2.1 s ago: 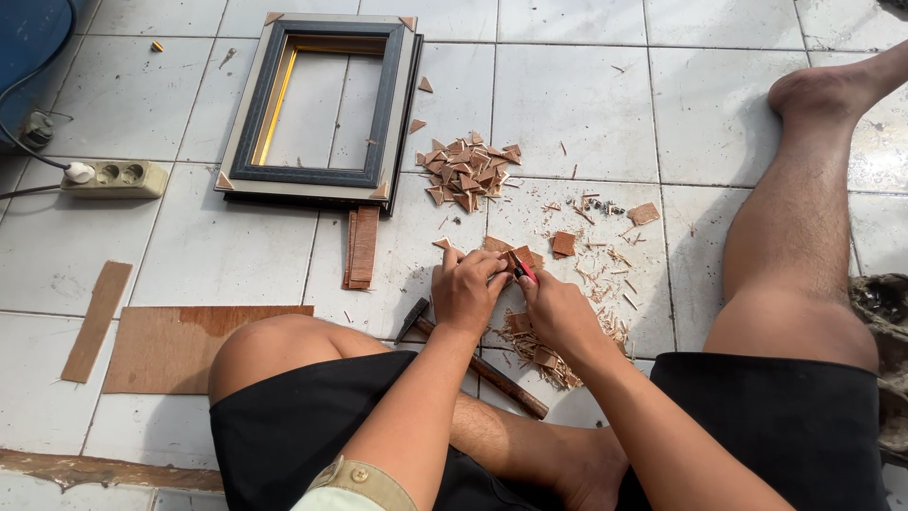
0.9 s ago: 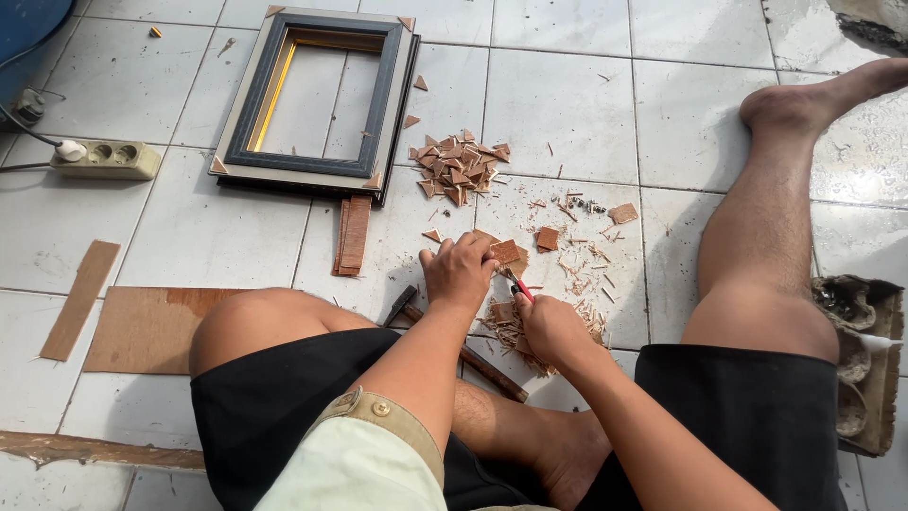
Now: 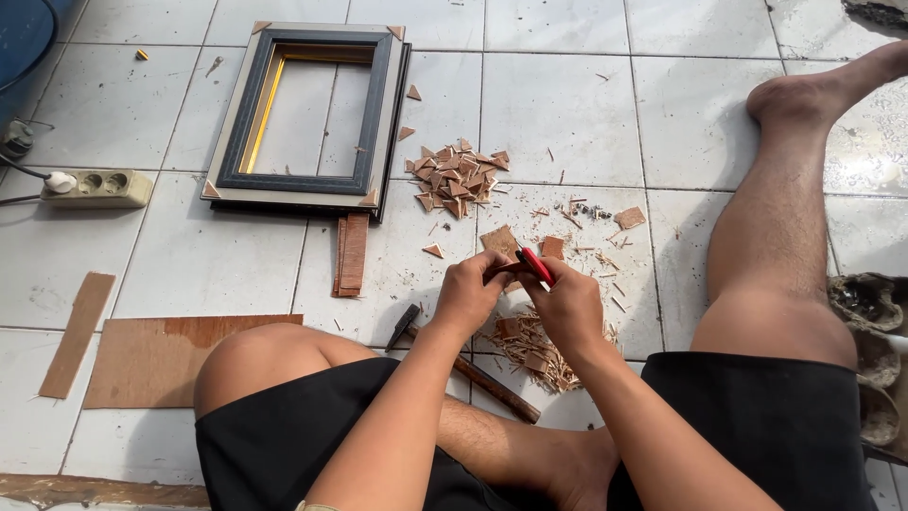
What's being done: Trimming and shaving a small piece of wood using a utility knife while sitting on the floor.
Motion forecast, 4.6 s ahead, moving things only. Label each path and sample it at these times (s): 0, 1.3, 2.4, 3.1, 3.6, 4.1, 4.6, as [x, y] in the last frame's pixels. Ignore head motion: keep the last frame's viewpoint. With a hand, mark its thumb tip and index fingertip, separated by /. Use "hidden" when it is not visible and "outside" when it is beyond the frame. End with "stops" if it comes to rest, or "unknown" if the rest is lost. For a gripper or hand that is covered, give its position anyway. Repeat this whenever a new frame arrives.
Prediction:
red utility knife: [535, 265] [533, 263] [519, 261] [515, 273] [529, 304] [552, 273] [541, 272]
left hand: [509, 275]/[512, 270] [500, 275]/[501, 259] [498, 269]/[497, 269] [500, 268]/[498, 270] [498, 271]/[497, 273] [499, 272]/[498, 275] [497, 254]/[502, 242]
right hand: [521, 277]/[523, 268] [528, 274]/[528, 276] [521, 268]/[527, 298] [516, 282]/[532, 316] [523, 308]/[540, 340] [556, 285]/[549, 316] [541, 285]/[535, 312]

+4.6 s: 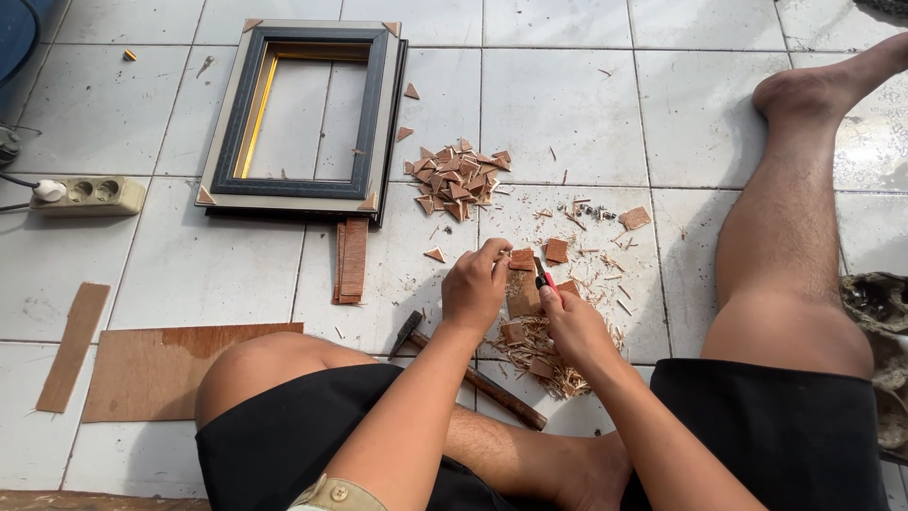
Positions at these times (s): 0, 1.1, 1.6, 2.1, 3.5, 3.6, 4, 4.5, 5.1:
red utility knife: [546, 280] [545, 281] [534, 272] [529, 272] [539, 312] [539, 313] [568, 291] [553, 278] [544, 285]
small reddish-brown wood piece: [521, 260] [516, 265] [514, 262] [519, 261] [521, 272] [521, 272] [514, 275] [518, 293] [521, 302]
left hand: [501, 262]/[506, 250] [495, 268]/[499, 260] [509, 276]/[514, 274] [509, 275]/[508, 276] [512, 277]/[505, 278] [513, 275]/[506, 277] [499, 276]/[499, 272] [510, 292]/[519, 289] [520, 295]/[526, 313]
right hand: [547, 293]/[541, 319] [541, 292]/[538, 316] [536, 279]/[536, 308] [530, 282]/[537, 307] [534, 318]/[550, 352] [538, 321]/[550, 355] [574, 304]/[579, 344] [534, 291]/[536, 307] [527, 305]/[529, 312]

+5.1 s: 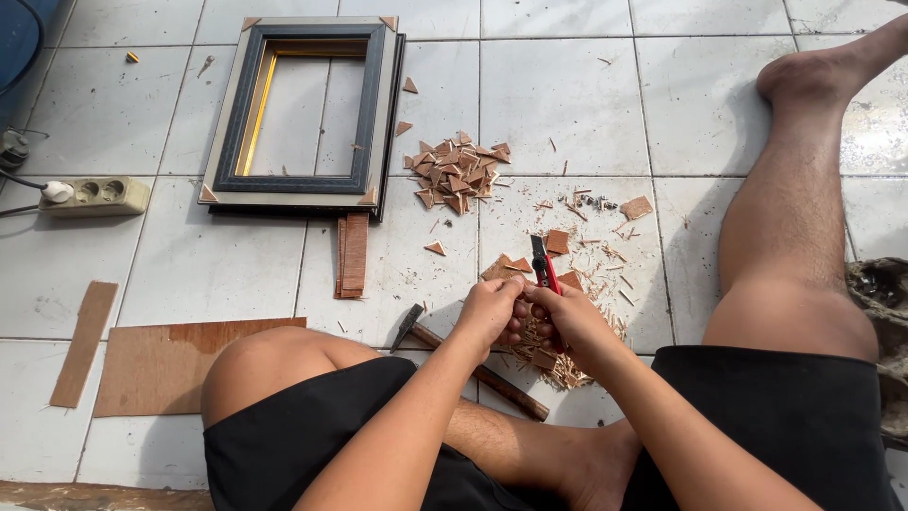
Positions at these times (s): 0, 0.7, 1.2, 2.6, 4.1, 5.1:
red utility knife: [546, 271] [541, 316] [539, 315] [565, 292] [549, 316] [544, 308]
small reddish-brown wood piece: [524, 288] [507, 297] [508, 300] [517, 294] [520, 301] [495, 249]
left hand: [522, 282]/[528, 300] [496, 286]/[504, 298] [496, 286]/[504, 297] [512, 292]/[518, 303] [512, 292]/[523, 303] [493, 258]/[492, 265]
right hand: [529, 291]/[531, 298] [537, 319]/[556, 351] [535, 313]/[550, 351] [542, 297]/[551, 327] [546, 318]/[564, 348] [546, 311]/[560, 354]

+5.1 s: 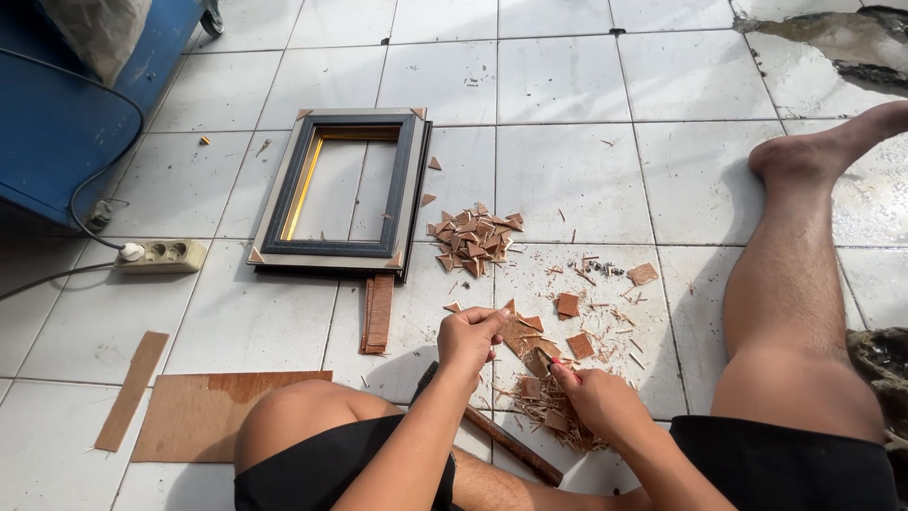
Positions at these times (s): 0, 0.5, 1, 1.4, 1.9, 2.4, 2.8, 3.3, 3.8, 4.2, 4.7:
small reddish-brown wood piece: [508, 307] [462, 256] hidden hidden hidden hidden hidden hidden hidden hidden hidden
small triangular wood piece: [532, 324] [532, 324] [532, 327] [521, 325] [524, 335] [524, 337] [521, 339] [534, 344] [531, 346] [531, 346] [532, 338]
left hand: [506, 315]/[506, 322] [454, 253]/[470, 275] [519, 326]/[519, 324] [513, 330]/[512, 325] [517, 346]/[520, 338] [517, 341]/[524, 331] [513, 346]/[519, 349] [535, 349]/[532, 365] [522, 339]/[532, 364] stops
right hand: [558, 368]/[573, 411] [562, 369]/[579, 417] [556, 371]/[575, 415] [551, 366]/[562, 404] [547, 362]/[551, 397] [551, 354]/[542, 390] [553, 377]/[550, 342] [565, 373]/[559, 345] [556, 359]/[562, 383] [555, 365]/[574, 397] [554, 355]/[571, 386]

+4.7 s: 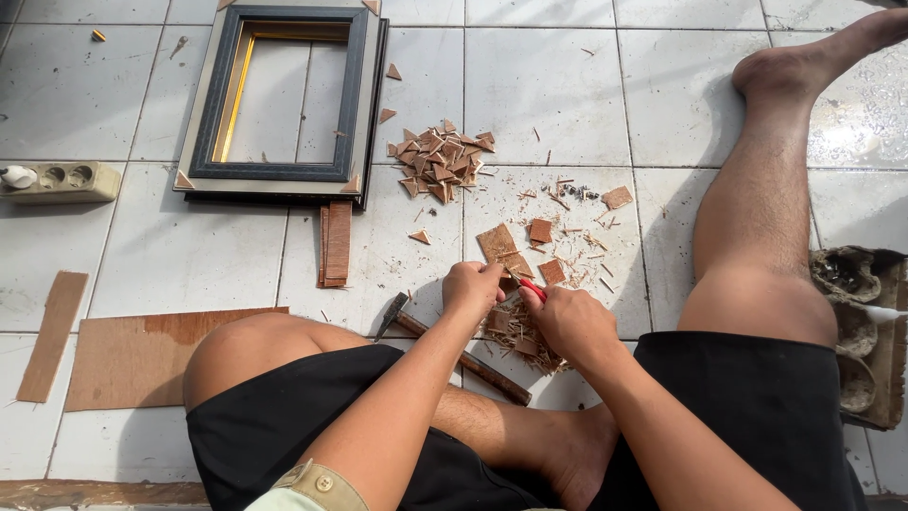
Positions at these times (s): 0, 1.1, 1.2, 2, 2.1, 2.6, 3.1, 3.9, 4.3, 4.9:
red utility knife: [529, 288] [567, 258] [568, 255] [539, 268] [533, 281] [535, 307] [532, 305] [536, 305] [535, 304] [524, 295]
left hand: [497, 275]/[503, 294] [522, 274]/[505, 258] [523, 285]/[515, 269] [504, 268]/[507, 289] [497, 270]/[505, 289] [492, 275]/[501, 290] stops
right hand: [529, 289]/[545, 319] [541, 267]/[546, 281] [541, 264]/[545, 274] [522, 283]/[528, 301] [529, 280]/[536, 303] [531, 309]/[546, 338] [528, 308]/[541, 335] [530, 305]/[548, 337] [529, 305]/[543, 336] [522, 296]/[537, 328]

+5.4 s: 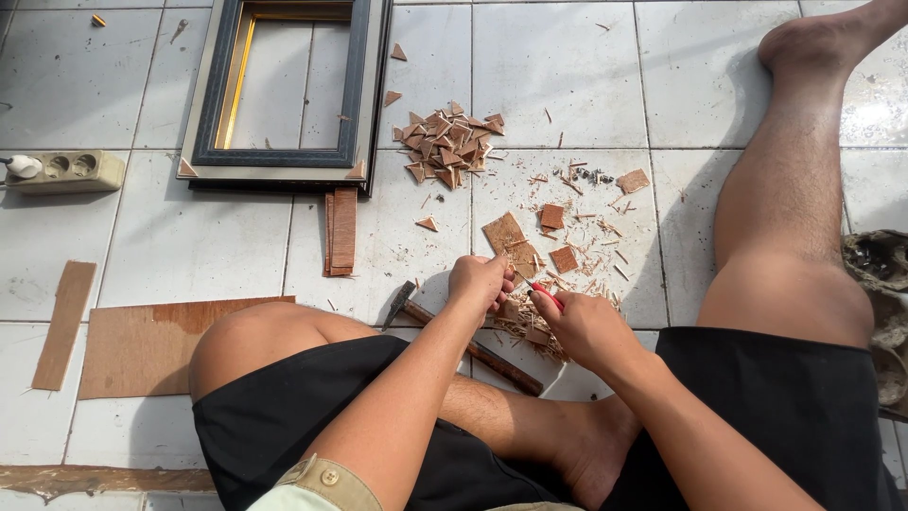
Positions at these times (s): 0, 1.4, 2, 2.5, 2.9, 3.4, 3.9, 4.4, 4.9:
red utility knife: [545, 294] [564, 254] [547, 165] [618, 237] [582, 238] [587, 236] [593, 233] [560, 197] [606, 198]
worn tan rectangular plywood piece: [511, 244] [511, 244] [511, 244] [511, 244] [511, 244] [511, 244] [511, 244] [511, 244] [527, 258]
small triangular wood piece: [509, 264] [527, 262] [505, 172] hidden hidden hidden hidden hidden hidden
square brown wood piece: [563, 260] [563, 260] [563, 260] [563, 260] [569, 258] [574, 247] [577, 244] [550, 214] [586, 208]
small pale-edged wood triangle: [427, 224] [427, 224] [427, 224] [427, 224] [427, 224] [427, 224] [427, 215] [438, 191] [444, 203]
left hand: [497, 268]/[508, 279] [526, 276]/[525, 282] [517, 299]/[507, 322] [516, 293]/[518, 272] [497, 284]/[499, 276] [508, 280]/[491, 236] [447, 244]/[448, 244] [465, 221]/[451, 191] [481, 237]/[468, 217]
right hand: [540, 293]/[553, 333] [533, 273]/[536, 271] [520, 184]/[531, 206] [597, 263]/[602, 251] [570, 271]/[582, 254] [573, 264]/[579, 248] [570, 259]/[577, 247] [555, 224]/[564, 206] [573, 218]/[581, 209]

